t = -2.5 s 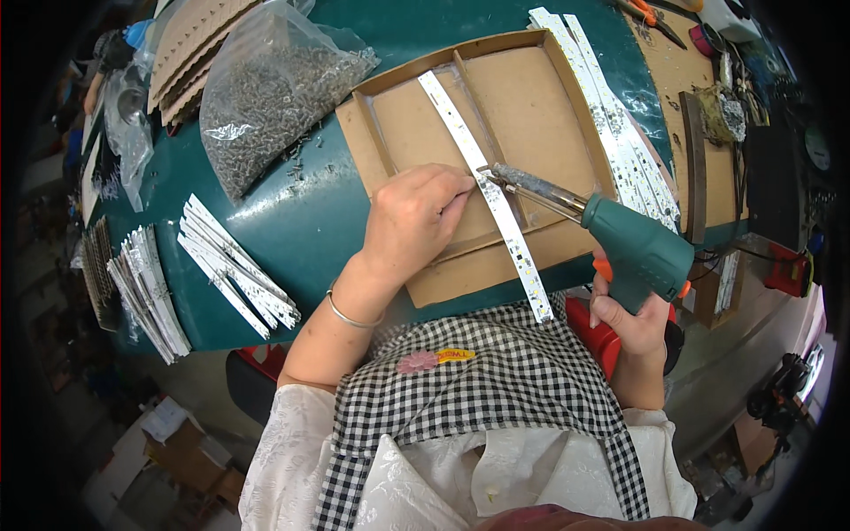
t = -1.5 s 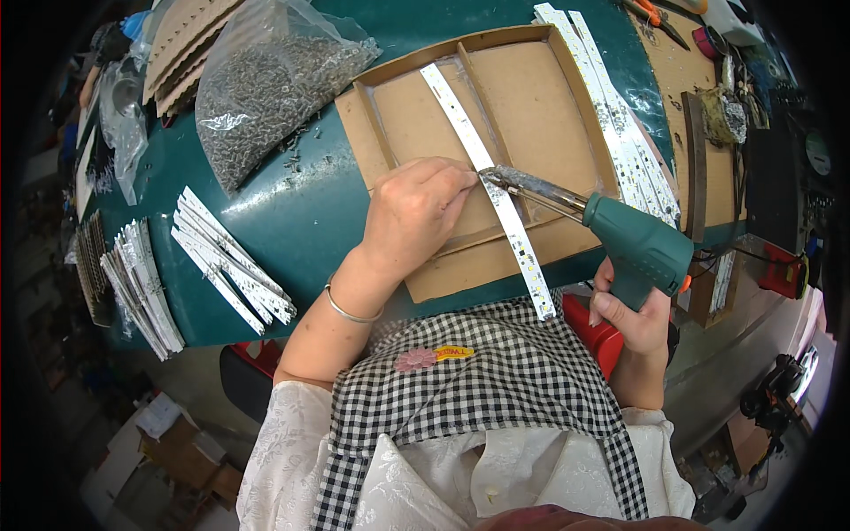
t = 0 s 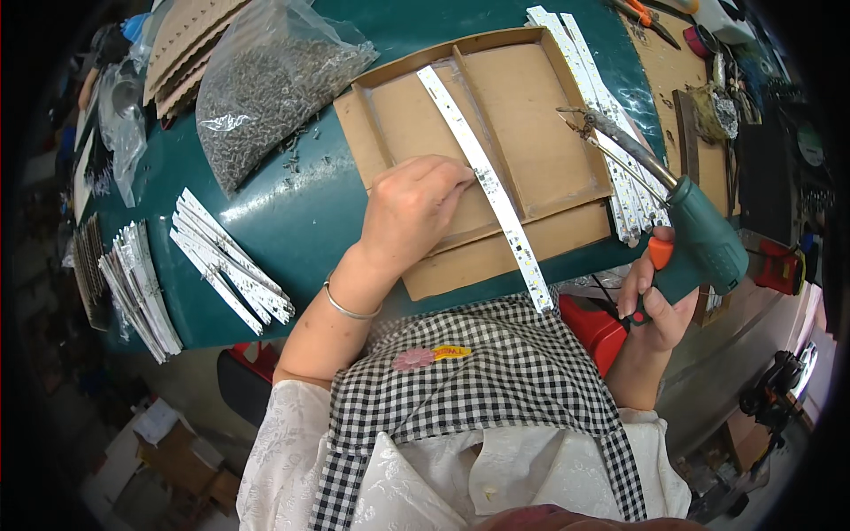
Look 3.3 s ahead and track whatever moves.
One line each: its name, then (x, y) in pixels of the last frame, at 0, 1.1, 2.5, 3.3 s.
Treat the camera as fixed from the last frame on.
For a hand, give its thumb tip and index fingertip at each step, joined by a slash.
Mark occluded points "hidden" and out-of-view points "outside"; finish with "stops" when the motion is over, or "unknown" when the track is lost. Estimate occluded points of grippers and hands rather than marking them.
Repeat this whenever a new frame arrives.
green soldering gun: (693, 223) (686, 167) (645, 212) (632, 203)
white LED strip: (491, 186) (442, 184) hidden hidden
left hand: (463, 181)/(466, 174) (481, 311)/(495, 286) (242, 273)/(238, 259) (342, 171)/(337, 161)
right hand: (650, 293)/(657, 223) (630, 202)/(659, 197) (568, 266)/(605, 217) (568, 250)/(592, 220)

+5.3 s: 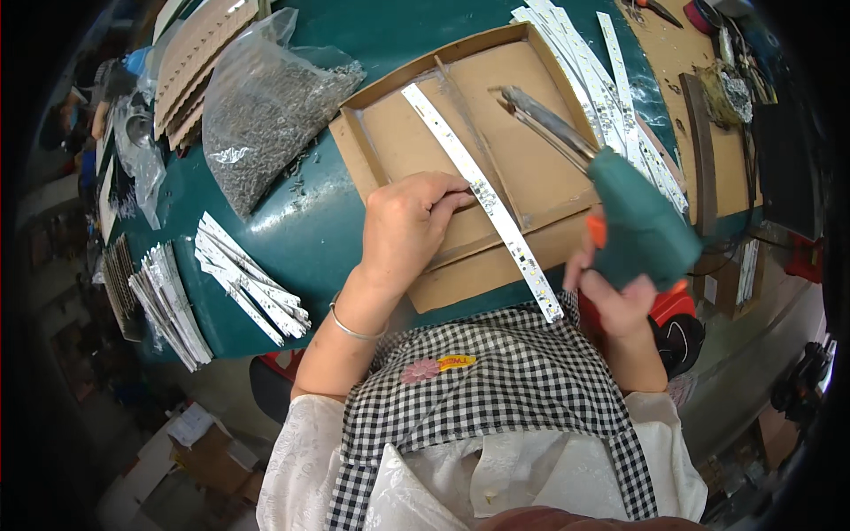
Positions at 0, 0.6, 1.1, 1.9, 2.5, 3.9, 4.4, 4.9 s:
green soldering gun: (627, 202) (626, 234) (624, 236) (740, 272) (687, 190) (645, 216) (663, 236) (666, 214)
white LED strip: (487, 198) (487, 198) (487, 198) (487, 198) (457, 207) hidden hidden hidden
left hand: (463, 193)/(464, 184) (459, 193)/(460, 186) (459, 191)/(463, 185) (453, 208)/(453, 190) (499, 328)/(519, 298) (261, 327)/(268, 312) (294, 207)/(293, 196) (343, 225)/(345, 221)
right hand: (575, 278)/(593, 213) (605, 307)/(611, 250) (600, 305)/(609, 251) (654, 305)/(702, 251) (631, 221)/(655, 222) (579, 269)/(611, 217) (603, 284)/(633, 224) (580, 272)/(620, 214)

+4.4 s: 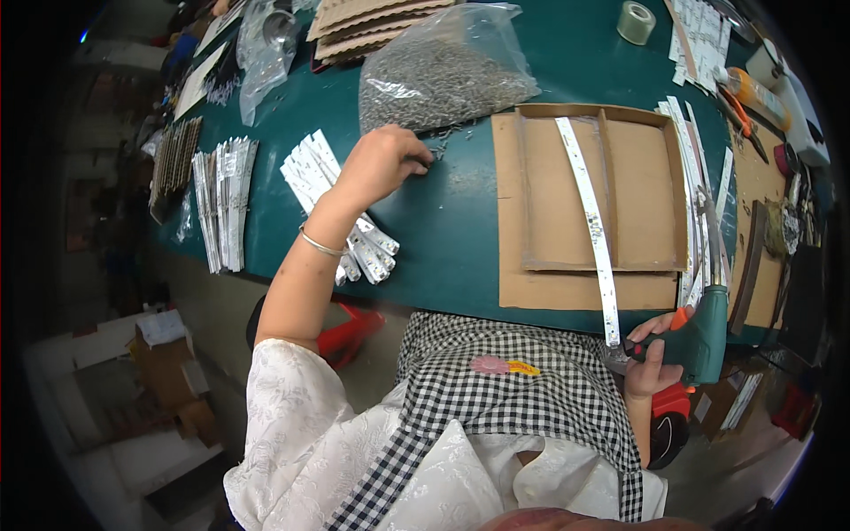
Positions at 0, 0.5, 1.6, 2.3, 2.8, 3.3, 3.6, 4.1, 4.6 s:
green soldering gun: (709, 319) (716, 302) (682, 260) (663, 278) (671, 275) (700, 301) (678, 311) (675, 303) (683, 302)
left hand: (420, 167)/(424, 157) (479, 201)/(484, 198) (585, 253)/(586, 244) (571, 218)/(576, 210) stops
right hand: (654, 342)/(688, 304) (639, 326)/(685, 290) (613, 285)/(635, 261) (596, 330)/(623, 281) (604, 320)/(618, 290) (649, 359)/(673, 308) (639, 367)/(662, 320) (645, 358)/(662, 315) (651, 353)/(666, 317)

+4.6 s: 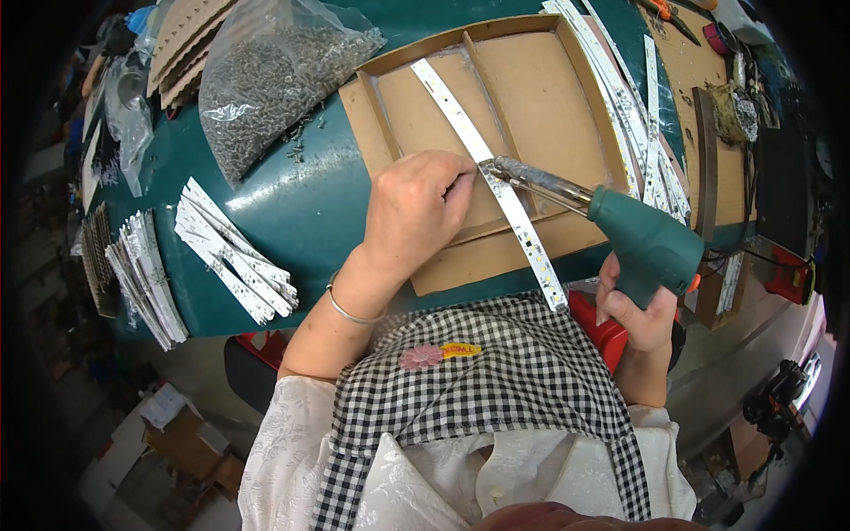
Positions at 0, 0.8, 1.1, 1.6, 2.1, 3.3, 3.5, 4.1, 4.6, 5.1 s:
green soldering gun: (631, 226) (745, 224) (708, 192) (716, 165) (761, 221) (639, 186) (643, 189) (624, 188) (598, 168) (581, 168)
white LED strip: (497, 181) (497, 181) (492, 172) (265, 234) hidden hidden hidden hidden hidden hidden
white LED strip: hidden hidden hidden hidden (590, 168) (479, 191) stops
small electronic component: hidden hidden hidden hidden hidden hidden hidden (392, 203) (506, 242) (500, 235)
left hand: (466, 171)/(469, 166) (483, 260)/(516, 231) (530, 300)/(561, 276) (352, 346)/(355, 316) (260, 304)/(264, 291) (294, 159)/(290, 156) (293, 158)/(288, 156) (385, 213)/(384, 201) (493, 248)/(497, 233) (485, 240)/(486, 231)
right hand: (607, 296)/(616, 246) (669, 240)/(711, 219) (641, 216)/(681, 208) (659, 202)/(696, 182) (667, 276)/(721, 216) (570, 249)/(606, 201) (571, 254)/(604, 211) (556, 261)/(583, 224) (520, 248)/(545, 210) (515, 238)/(523, 207)

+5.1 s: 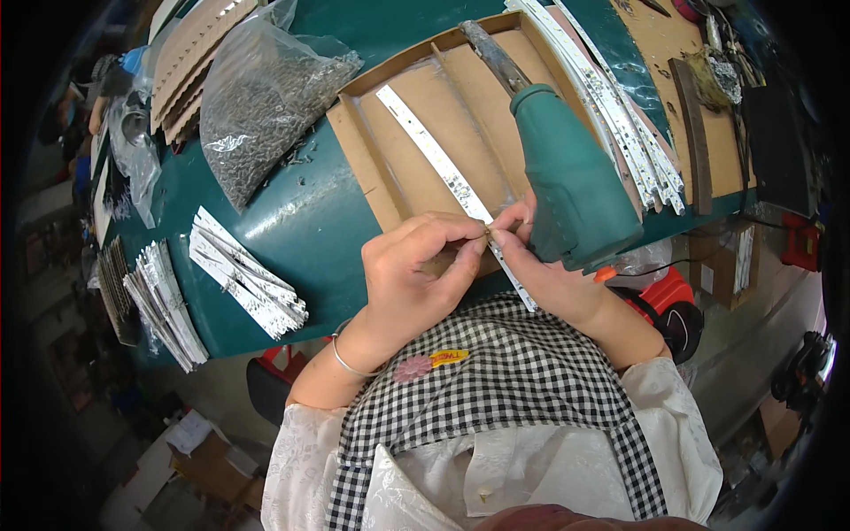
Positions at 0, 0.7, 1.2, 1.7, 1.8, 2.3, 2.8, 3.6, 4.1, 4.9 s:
green soldering gun: (559, 157) (555, 175) (551, 170) (581, 174) (609, 185) (610, 209) (609, 210) (692, 190) (737, 183) (704, 133)
white LED strip: (461, 190) (467, 194) (468, 193) (467, 194) (467, 194) (467, 194) (467, 194) (467, 194) (466, 192) (216, 303)
left hand: (472, 239)/(471, 229) (432, 185)/(435, 183) (437, 191)/(440, 186) (436, 191)/(437, 191) (437, 191)/(438, 193) (438, 190)/(438, 194) (438, 190)/(437, 195) (437, 191)/(435, 191) (500, 292)/(529, 264) (274, 320)/(279, 304)
right hand: (504, 234)/(507, 202) (521, 244)/(517, 223) (519, 243)/(525, 228) (544, 259)/(546, 215) (582, 281)/(589, 203) (594, 294)/(596, 234) (590, 291)/(596, 232) (651, 288)/(655, 201) (659, 209)/(703, 178) (656, 173)/(680, 151)

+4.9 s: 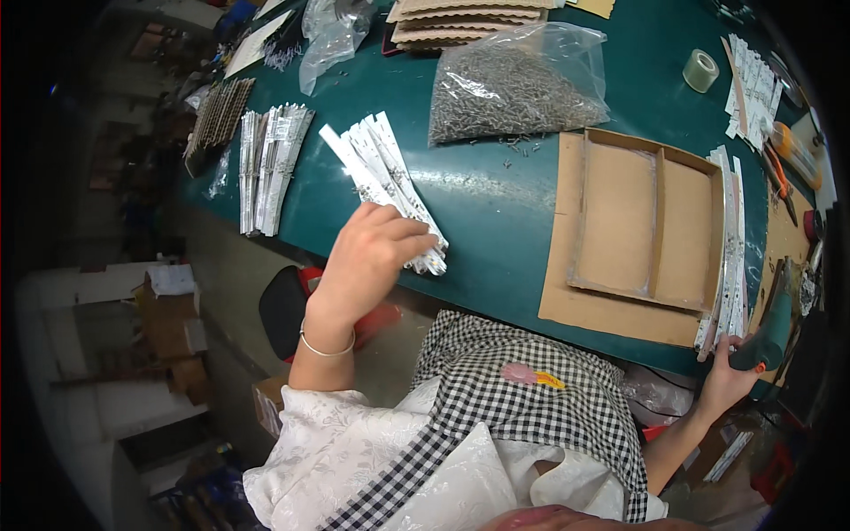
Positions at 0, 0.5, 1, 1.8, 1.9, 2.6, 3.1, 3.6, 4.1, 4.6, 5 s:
green soldering gun: (773, 325) (789, 363) (729, 341) (733, 336) (719, 326) (718, 303) (713, 283) (733, 306) (722, 301) (717, 307) (728, 305)
white LED strip: hidden (743, 258) (641, 258) (636, 259) stops
small electronic component: hidden hidden hidden hidden hidden (632, 300) (637, 314) (645, 316) (638, 309) stops
left hand: (412, 251)/(429, 242) (390, 248)/(408, 235) (502, 167)/(502, 157) (504, 159)/(511, 156) (521, 168)/(527, 163) (626, 303)/(631, 286) (624, 314)/(631, 305) (639, 308)/(640, 314) (633, 314)/(637, 301) (629, 314)/(630, 301) (635, 313)/(639, 297)
right hand: (728, 335)/(751, 329) (730, 376)/(765, 356) (650, 365)/(706, 339) (664, 346)/(686, 346) (655, 342)/(676, 339) (644, 325)/(668, 312) (641, 314)/(658, 300) (641, 318)/(698, 277) (644, 309)/(652, 298) (637, 315)/(656, 310) (636, 313)/(694, 275)

